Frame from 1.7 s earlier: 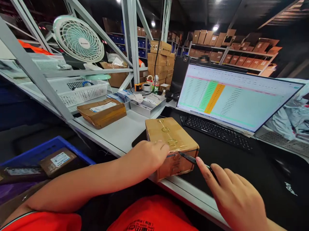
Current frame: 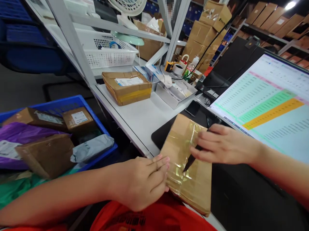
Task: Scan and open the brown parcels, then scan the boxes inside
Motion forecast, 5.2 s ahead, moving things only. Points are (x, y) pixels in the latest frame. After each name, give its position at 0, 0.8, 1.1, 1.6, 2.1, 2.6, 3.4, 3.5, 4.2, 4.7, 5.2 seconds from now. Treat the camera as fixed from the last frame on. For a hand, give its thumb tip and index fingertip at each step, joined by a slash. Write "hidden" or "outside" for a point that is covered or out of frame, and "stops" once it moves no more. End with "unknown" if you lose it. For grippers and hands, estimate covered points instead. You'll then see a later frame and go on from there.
taped brown cardboard box: (187, 164) (194, 160) (192, 162) (201, 158) (201, 150) (189, 161) (181, 158) (179, 157) (183, 161) (180, 158) (184, 158)
black utility knife: (192, 159) (215, 103) (213, 135) (237, 160) hidden hidden hidden hidden outside stops
left hand: (166, 189)/(167, 177) (180, 193)/(177, 166) (197, 175)/(198, 158) (197, 161)/(203, 149) (207, 154)/(194, 143) (205, 138)/(187, 137) (173, 131)/(166, 133) (174, 135)/(173, 132) (171, 135)/(194, 127) (189, 143)/(193, 122) (188, 144)/(196, 127)
right hand: (200, 149)/(191, 151) (224, 106)/(218, 103) (213, 140)/(213, 137) (242, 167)/(239, 162) (299, 204)/(302, 206) (204, 150)/(193, 143) (193, 154)/(196, 154) (192, 148)/(199, 152) (238, 147)/(224, 154) (214, 130)/(204, 141) (229, 132)/(216, 142)

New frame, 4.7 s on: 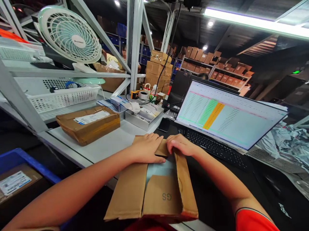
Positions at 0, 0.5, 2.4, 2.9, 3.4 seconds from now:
taped brown cardboard box: (157, 180) (161, 177) (161, 156) (168, 164) (169, 162)
black utility knife: (261, 183) (261, 183) hidden (268, 170) (204, 182)
left hand: (164, 161)/(163, 139) (163, 161)/(166, 143) (148, 149)/(155, 146) (156, 193)/(171, 164) (156, 193)/(173, 166)
right hand: (173, 143)/(172, 153) (185, 140)/(183, 151) (254, 165)/(257, 163) (253, 174)/(249, 164) (218, 178)/(206, 174)

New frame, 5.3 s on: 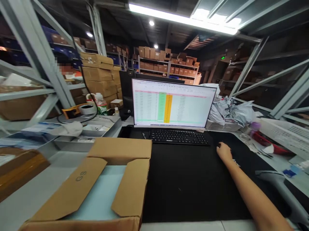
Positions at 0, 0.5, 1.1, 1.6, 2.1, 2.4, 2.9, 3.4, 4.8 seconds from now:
taped brown cardboard box: hidden (93, 211) (89, 210) (80, 218) (67, 205) (68, 214) (66, 209) outside (61, 159)
pale blue product box: (102, 194) (102, 194) (102, 194) (102, 194) (65, 214) outside outside (136, 119) (146, 152)
gray handheld barcode scanner: (279, 187) (279, 187) (279, 187) (279, 187) (279, 187) (279, 187) hidden hidden (245, 167)
right hand: (217, 145)/(217, 145) (117, 216)/(110, 201) (160, 192)/(158, 185) (135, 180)/(132, 177) (113, 188)/(132, 172) (111, 189)/(121, 176) (99, 193)/(101, 166) (157, 99)/(156, 105) (228, 170)/(232, 174)

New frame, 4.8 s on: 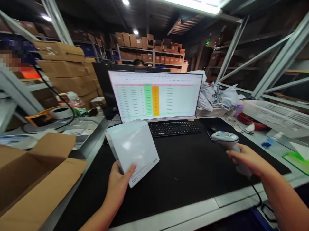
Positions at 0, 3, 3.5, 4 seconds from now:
pale blue product box: (133, 151) (164, 169) stops
left hand: (134, 161)/(127, 159) (145, 187)/(151, 183) unknown
right hand: (217, 153)/(220, 155) (210, 130)/(211, 126) unknown

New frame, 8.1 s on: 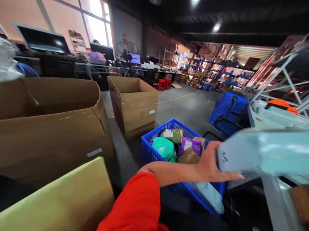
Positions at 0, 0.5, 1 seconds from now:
pale blue product box: (266, 153) (144, 64) hidden
left hand: (243, 183)/(221, 146) (154, 76)/(146, 79) (244, 149)/(247, 139)

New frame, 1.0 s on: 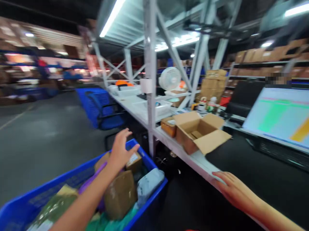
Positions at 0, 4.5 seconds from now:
left hand: (136, 143)/(129, 134) outside

